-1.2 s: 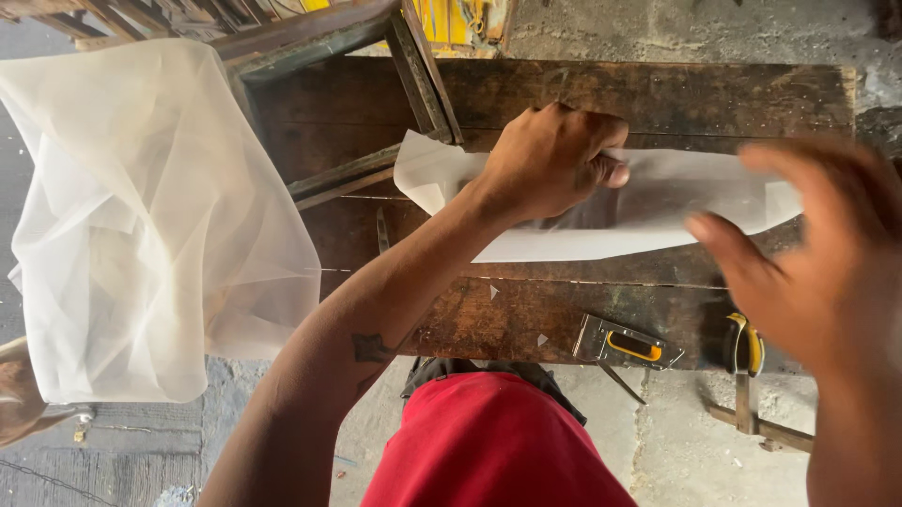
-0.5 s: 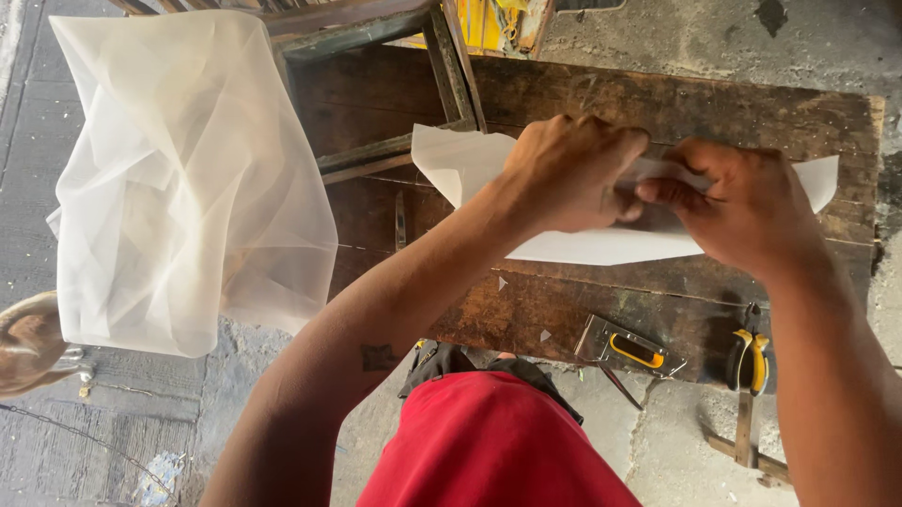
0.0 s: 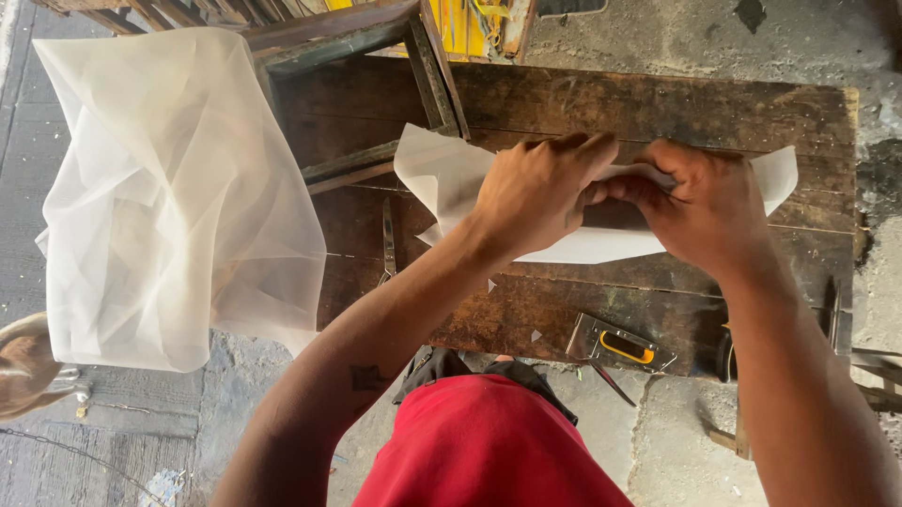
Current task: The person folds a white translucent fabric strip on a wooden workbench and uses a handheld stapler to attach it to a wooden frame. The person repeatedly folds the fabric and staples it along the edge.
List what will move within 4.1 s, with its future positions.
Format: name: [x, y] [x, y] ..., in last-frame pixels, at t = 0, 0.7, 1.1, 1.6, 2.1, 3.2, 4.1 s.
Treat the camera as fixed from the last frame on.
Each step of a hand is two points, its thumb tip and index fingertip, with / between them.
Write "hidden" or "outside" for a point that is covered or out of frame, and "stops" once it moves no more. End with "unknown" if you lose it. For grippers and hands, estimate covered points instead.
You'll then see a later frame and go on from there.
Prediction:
white translucent fabric strip over a wooden frame: [599, 218] [602, 217] [616, 211] [612, 216] [615, 226] [628, 255] [640, 228]
staple gun with yellow-trimmed handle: [617, 345] [617, 345] [617, 345] [615, 347] [621, 388] [652, 337] [619, 407]
left hand: [607, 189]/[595, 164] [603, 191]/[583, 168] [606, 188]/[578, 173] [603, 199]/[568, 177] [625, 218]/[596, 198] [650, 235]/[630, 214] [623, 236]/[654, 199]
right hand: [611, 186]/[631, 180] [617, 195]/[617, 182] [708, 272]/[738, 256] [589, 383]/[615, 339] [608, 393]/[618, 424] [629, 342]/[672, 388] [606, 390]/[630, 394]

